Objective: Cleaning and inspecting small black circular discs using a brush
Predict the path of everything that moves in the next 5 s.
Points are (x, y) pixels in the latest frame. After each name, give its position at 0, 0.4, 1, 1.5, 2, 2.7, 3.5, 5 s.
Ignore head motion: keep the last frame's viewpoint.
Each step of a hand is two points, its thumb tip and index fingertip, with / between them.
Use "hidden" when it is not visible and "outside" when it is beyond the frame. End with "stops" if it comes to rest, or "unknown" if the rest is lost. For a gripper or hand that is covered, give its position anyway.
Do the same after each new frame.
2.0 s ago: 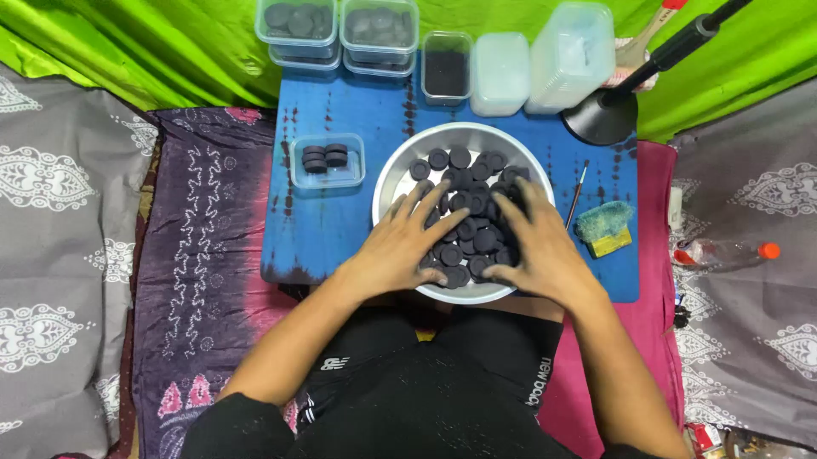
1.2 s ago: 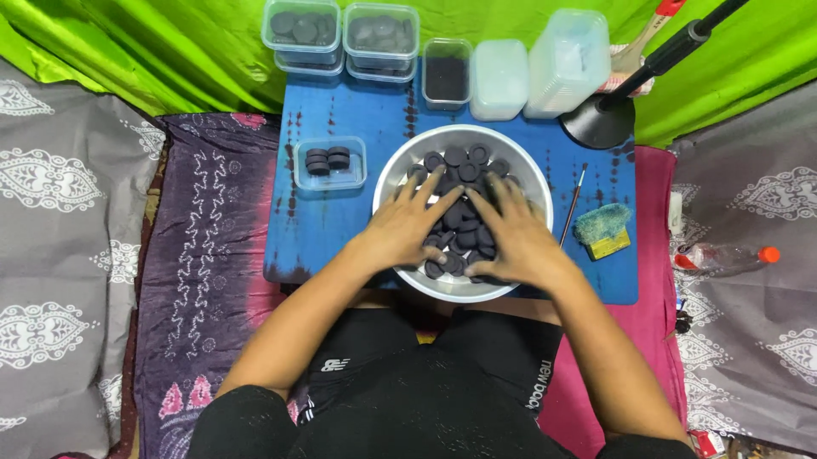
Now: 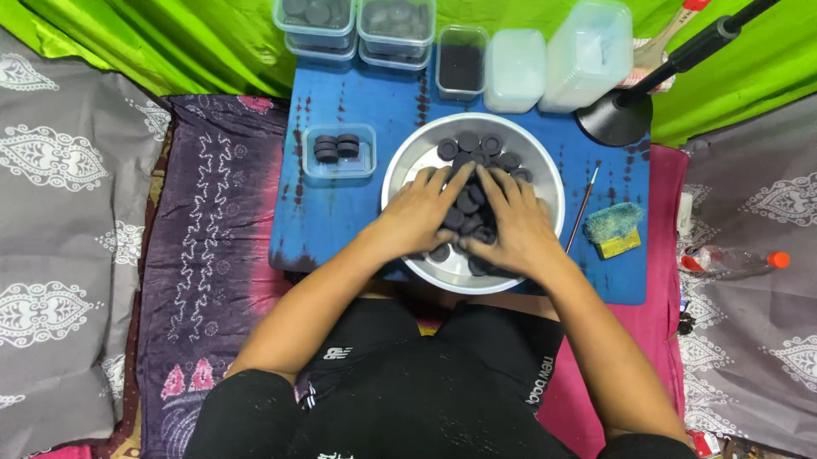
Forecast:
pile of small black discs: (474, 203) (481, 197) (474, 199) (485, 194) (490, 204) (472, 197) (491, 204) (468, 198)
left hand: (451, 240)/(467, 168) (468, 204)/(478, 158) (445, 252)/(464, 187) (464, 213)/(487, 170) (483, 203)/(496, 159) (458, 219)/(473, 174) (495, 183)/(502, 153) (456, 215)/(458, 153)
right hand: (464, 248)/(478, 166) (483, 192)/(492, 160) (471, 258)/(471, 175) (476, 209)/(484, 159) (529, 185)/(530, 141) (472, 213)/(476, 166) (513, 159)/(512, 132) (459, 201)/(462, 138)

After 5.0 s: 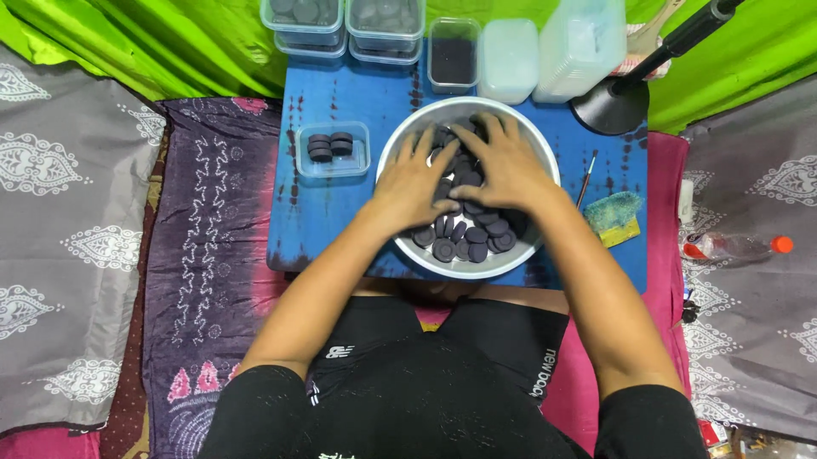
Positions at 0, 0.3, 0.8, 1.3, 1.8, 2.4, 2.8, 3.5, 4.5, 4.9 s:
pile of small black discs: (465, 191) (463, 191) (470, 192) (471, 208) (468, 181) (468, 188) (466, 182) (485, 184) (460, 197) (458, 190)
left hand: (453, 208)/(453, 146) (451, 194)/(453, 148) (465, 182)/(467, 138) (437, 265)/(461, 191) (450, 174)/(459, 138) (437, 238)/(442, 176) (450, 211)/(460, 161) (490, 173)/(502, 128) (454, 185)/(452, 135) (438, 237)/(453, 163)
right hand: (456, 195)/(456, 131) (461, 185)/(462, 145) (468, 169)/(475, 142) (482, 269)/(480, 178) (478, 179)/(473, 136) (499, 253)/(496, 176) (468, 220)/(472, 158) (517, 153)/(516, 123) (463, 180)/(464, 159) (466, 237)/(457, 171)

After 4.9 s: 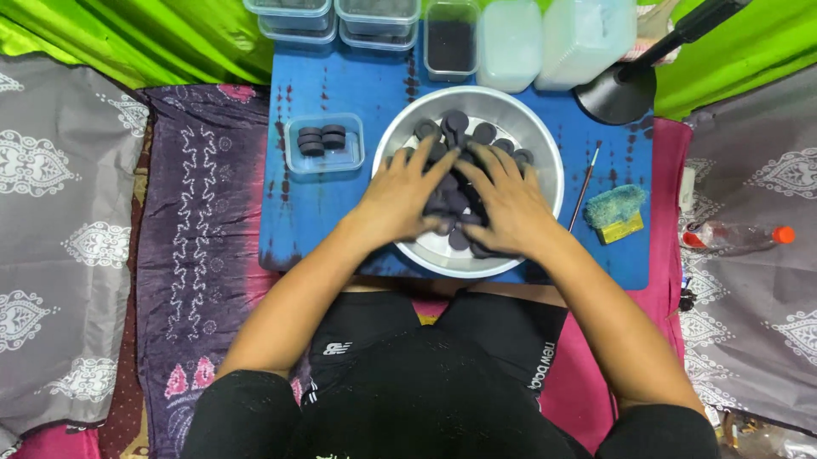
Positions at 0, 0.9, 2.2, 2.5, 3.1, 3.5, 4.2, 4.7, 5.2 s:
pile of small black discs: (458, 185) (476, 187) (457, 177) (457, 179) (484, 188) (473, 184) (461, 181) (488, 189) (485, 196)
left hand: (437, 233)/(454, 156) (490, 166)/(496, 114) (436, 193)/(450, 161) (436, 194)/(447, 160) (494, 164)/(493, 113) (465, 200)/(471, 132) (441, 212)/(454, 172) (498, 170)/(502, 138) (485, 153)/(484, 136)
right hand: (466, 234)/(457, 165) (493, 190)/(479, 145) (469, 218)/(456, 151) (466, 211)/(459, 158) (519, 145)/(528, 88) (486, 209)/(498, 129) (465, 208)/(469, 171) (550, 120)/(517, 111) (542, 119)/(528, 103)

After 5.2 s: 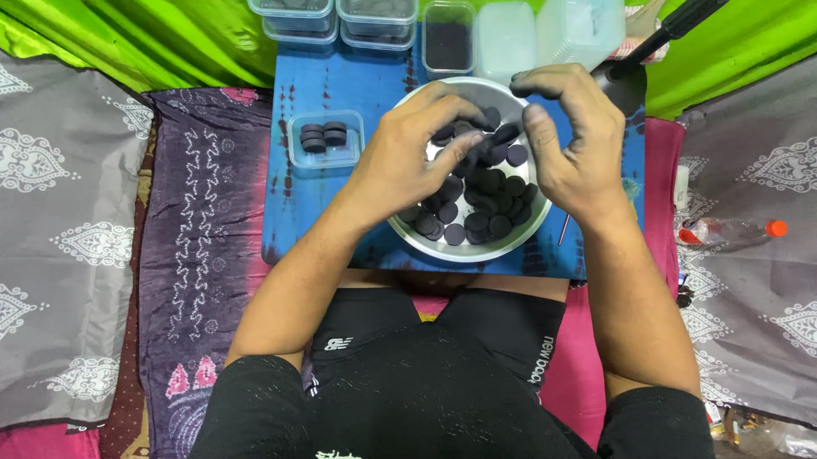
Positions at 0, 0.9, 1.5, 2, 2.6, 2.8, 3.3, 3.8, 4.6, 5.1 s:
pile of small black discs: (480, 179) (465, 160) (479, 164) (477, 176) (469, 175) (458, 178) (464, 172) (466, 173) (460, 169) (467, 175)
left hand: (479, 138)/(478, 121) (445, 205)/(460, 149) (455, 172)/(480, 119) (496, 151)/(498, 101) (456, 165)/(453, 125) (450, 178)/(441, 126) (443, 213)/(444, 152) (464, 163)/(469, 103) (446, 197)/(446, 164) (449, 138)/(451, 127)
right hand: (532, 102)/(518, 88) (464, 207)/(469, 135) (484, 172)/(487, 122) (536, 106)/(527, 96) (490, 133)/(494, 100) (451, 150)/(447, 115) (456, 235)/(460, 158) (476, 167)/(466, 122) (463, 212)/(456, 157) (496, 152)/(501, 91)

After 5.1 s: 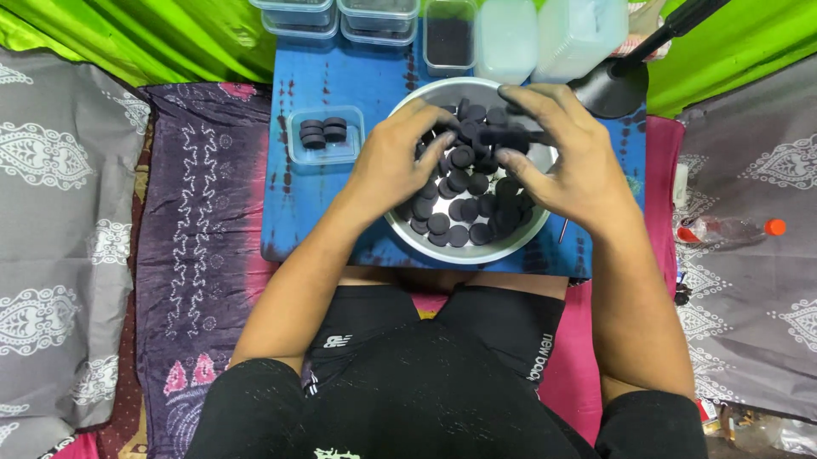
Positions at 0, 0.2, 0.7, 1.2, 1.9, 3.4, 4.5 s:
pile of small black discs: (470, 175) (464, 171) (466, 150) (476, 153) (456, 154) (461, 159) (453, 154)
left hand: (452, 137)/(454, 126) (430, 207)/(438, 158) (445, 177)/(448, 147) (455, 154)/(463, 103) (441, 210)/(441, 175) (439, 179)/(443, 160) (436, 176)/(435, 160)
right hand: (500, 152)/(505, 90) (480, 208)/(485, 138) (486, 189)/(476, 158) (534, 123)/(525, 75) (463, 213)/(461, 171) (470, 199)/(476, 162) (474, 178)/(475, 138)

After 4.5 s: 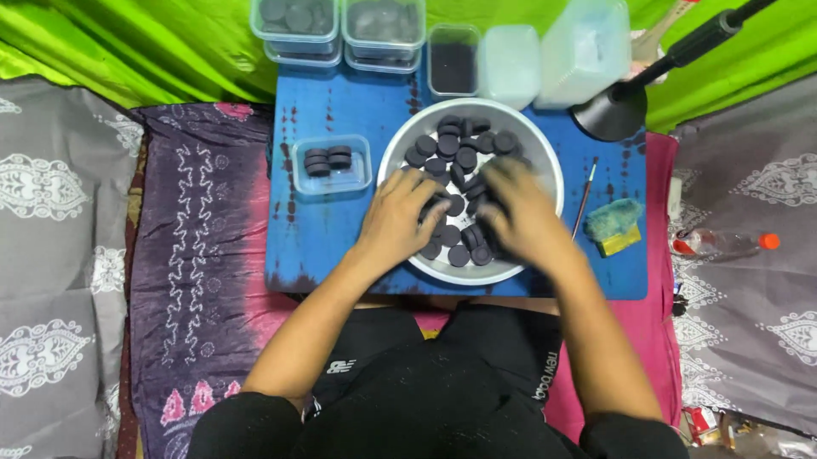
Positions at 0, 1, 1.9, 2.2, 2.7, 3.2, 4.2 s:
pile of small black discs: (461, 187) (462, 211) (472, 199) (471, 200) (465, 206) (473, 200) (480, 204)
left hand: (444, 208)/(443, 194) (358, 156)/(410, 123) (457, 228)/(468, 175) (466, 232)/(478, 192) (427, 194)/(440, 174) (431, 195)/(442, 173) (477, 234)/(483, 190)
right hand: (481, 210)/(482, 171) (486, 266)/(483, 192) (475, 239)/(476, 183) (494, 202)/(490, 172) (437, 208)/(441, 164) (458, 268)/(457, 227) (552, 227)/(539, 207)

